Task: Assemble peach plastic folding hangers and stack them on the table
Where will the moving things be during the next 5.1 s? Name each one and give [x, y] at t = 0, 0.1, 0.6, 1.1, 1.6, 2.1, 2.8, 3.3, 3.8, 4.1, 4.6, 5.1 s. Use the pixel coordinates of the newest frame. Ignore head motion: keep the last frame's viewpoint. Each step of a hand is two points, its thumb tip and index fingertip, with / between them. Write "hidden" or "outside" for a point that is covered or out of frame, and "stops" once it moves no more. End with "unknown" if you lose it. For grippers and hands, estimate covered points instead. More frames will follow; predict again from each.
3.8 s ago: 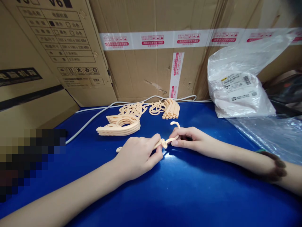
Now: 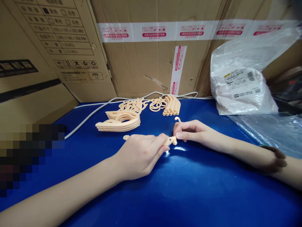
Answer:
peach plastic hanger hook: [179, 124] [179, 124] [181, 124] [183, 125] [183, 127] [183, 128] [177, 127] [174, 128] [167, 128] stops
peach plastic hanger arm: [160, 143] [160, 142] [161, 143] [160, 145] [162, 148] [162, 148] [155, 149] [149, 161] [144, 160] stops
left hand: [166, 148]/[163, 150] [166, 147]/[163, 150] [167, 147]/[162, 149] [166, 148]/[159, 149] [168, 151]/[167, 145] [168, 150]/[166, 144] [169, 146]/[168, 149] [167, 143]/[165, 151] [165, 142]/[168, 145] [166, 142]/[168, 146] stops
right hand: [175, 136]/[179, 143] [175, 136]/[178, 143] [174, 136]/[177, 141] [172, 137]/[178, 143] [173, 139]/[181, 145] [173, 140]/[179, 147] [173, 138]/[168, 142] [174, 140]/[164, 138] [181, 114]/[178, 110] [169, 103]/[173, 97] [165, 102]/[174, 98] [167, 100]/[174, 99]

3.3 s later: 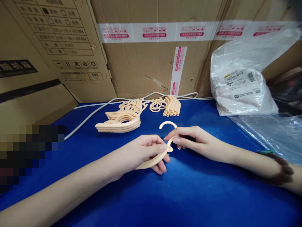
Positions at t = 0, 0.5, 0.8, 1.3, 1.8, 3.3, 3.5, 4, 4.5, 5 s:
peach plastic hanger hook: [175, 129] [168, 129] [169, 128] [170, 129] [170, 129] [166, 128] [161, 124] [162, 119] [162, 118] [163, 121]
peach plastic hanger arm: [150, 163] [145, 162] [144, 163] [145, 163] [145, 163] [142, 163] [142, 161] [145, 155] stops
peach plastic hanger arm: hidden hidden hidden [169, 103] [171, 101] [181, 101] [183, 113] [181, 126] [182, 135] [179, 142]
left hand: [169, 145]/[167, 153] [166, 143]/[169, 146] [167, 144]/[169, 147] [167, 145]/[170, 148] [168, 145]/[170, 149] [166, 143]/[168, 147] [165, 139]/[166, 142] [164, 134]/[167, 137] [162, 133]/[166, 138] [163, 131]/[167, 137]
right hand: [175, 141]/[165, 139] [182, 115]/[179, 111] [169, 104]/[173, 98] [165, 103]/[175, 99] [167, 100]/[174, 99] [181, 105]/[179, 102] [182, 118]/[181, 116] [179, 132]/[177, 132] [177, 139]/[179, 141] [174, 148]/[175, 147]

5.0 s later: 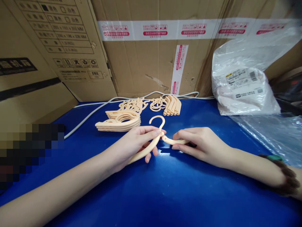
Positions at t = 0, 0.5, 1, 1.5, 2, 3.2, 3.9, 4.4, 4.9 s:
peach plastic hanger hook: [163, 120] [165, 122] [167, 123] [167, 122] [166, 122] [168, 123] [169, 124] [171, 126] [178, 132]
peach plastic hanger arm: [145, 152] [145, 152] [145, 156] [146, 156] [147, 156] [147, 155] [148, 155] [150, 154] [154, 155]
peach plastic hanger arm: [179, 142] [179, 141] [179, 142] [177, 146] [177, 146] [176, 146] [176, 147] [176, 146] [184, 150]
left hand: [164, 130]/[168, 137] [165, 133]/[169, 136] [168, 136]/[169, 141] [167, 138]/[167, 142] [167, 137]/[168, 141] [170, 138]/[173, 140] [171, 138]/[173, 139] [169, 139]/[173, 143] [170, 157]/[163, 162]
right hand: [175, 147]/[175, 146] [176, 144]/[176, 143] [176, 145]/[179, 144] [178, 149]/[177, 147] [178, 149]/[178, 147] [178, 151]/[175, 150] [178, 153]/[175, 151] [178, 151]/[176, 151] [180, 158]/[174, 150]

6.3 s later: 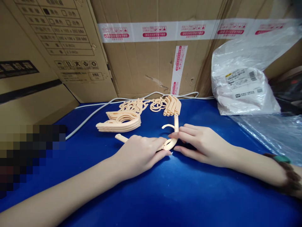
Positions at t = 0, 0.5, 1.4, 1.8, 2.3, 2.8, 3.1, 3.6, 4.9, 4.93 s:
peach plastic hanger hook: [172, 127] [172, 127] [177, 132] [175, 133] [175, 133] [176, 131] [175, 131] [176, 130] [184, 126] [184, 126]
peach plastic hanger arm: [158, 148] [170, 155] [176, 145] [176, 147] [176, 147] [173, 146] [173, 146] [173, 145] [182, 142] [182, 142]
peach plastic hanger arm: [176, 128] [177, 124] [175, 125] [174, 128] [174, 129] [176, 127] [176, 127] [176, 126] [188, 123] [188, 123]
small peach plastic hanger clip: hidden hidden hidden hidden hidden [125, 104] [125, 104] [125, 103] [160, 137] [161, 138]
left hand: [168, 152]/[164, 148] [170, 159]/[170, 150] [167, 147]/[165, 147] [166, 148]/[167, 147] [159, 123]/[159, 120] [125, 102]/[121, 104] [132, 105]/[125, 105] [129, 105]/[126, 105] [161, 140]/[154, 148] [162, 141]/[155, 149]
right hand: [177, 149]/[170, 140] [180, 136]/[180, 139] [189, 131]/[180, 135] [185, 130]/[178, 135] [184, 132]/[177, 135] [179, 150]/[168, 146] [178, 149]/[169, 145] [177, 147]/[172, 147] [181, 146]/[178, 144] [180, 146]/[177, 142]

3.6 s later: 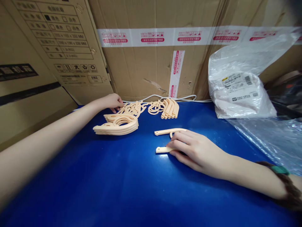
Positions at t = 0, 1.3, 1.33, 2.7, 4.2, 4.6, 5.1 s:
peach plastic hanger hook: [171, 134] [179, 130] [179, 130] [176, 132] [174, 136] [172, 138] [174, 135]
peach plastic hanger arm: [169, 149] [177, 146] [177, 146] [173, 151] stops
peach plastic hanger arm: [172, 131] [183, 127] [183, 127] [181, 123] [178, 129] [176, 133] [178, 129]
small peach plastic hanger clip: [123, 107] [155, 141] [156, 142] [159, 149] [160, 157] [160, 157] [156, 152]
left hand: [127, 108]/[124, 108] [157, 144]/[150, 152] [157, 145]/[151, 153] [159, 151]/[153, 158] [162, 154]/[148, 155] stops
right hand: [173, 152]/[168, 151] [176, 151]/[173, 148] [175, 150]/[172, 146] [173, 156]/[168, 150] [173, 157]/[169, 156] [172, 157]/[173, 161] [173, 156]/[165, 152]

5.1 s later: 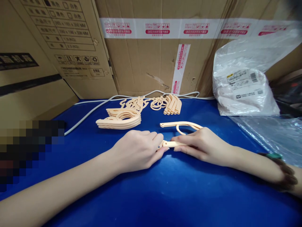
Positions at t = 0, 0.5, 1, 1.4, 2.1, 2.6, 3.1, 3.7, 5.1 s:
peach plastic hanger hook: [178, 129] [179, 129] [179, 129] [179, 129] [178, 128] [179, 126] [175, 119] [174, 123] [173, 120]
peach plastic hanger arm: [177, 144] [177, 145] [177, 145] [177, 145] [175, 140] [175, 139] [177, 133] [179, 136] [174, 150]
peach plastic hanger arm: [183, 123] [184, 121] [183, 122] [183, 121] [183, 121] [183, 119] [179, 114] [179, 117] [178, 118]
small peach plastic hanger clip: [161, 145] [160, 147] [159, 148] [160, 148] [160, 143] [159, 142] [157, 139] [157, 140] [162, 134]
left hand: [166, 147]/[154, 149] [165, 147]/[154, 150] [166, 149]/[154, 151] [165, 148]/[154, 150] [164, 143]/[156, 144] [163, 142]/[154, 143] [161, 138]/[152, 140] [162, 139]/[152, 142] [156, 137]/[162, 135]
right hand: [177, 149]/[169, 146] [178, 149]/[170, 145] [178, 149]/[170, 146] [178, 149]/[170, 146] [178, 144]/[171, 142] [184, 145]/[169, 136] [191, 132]/[179, 126] [189, 114]/[190, 120] [181, 127]/[178, 129]

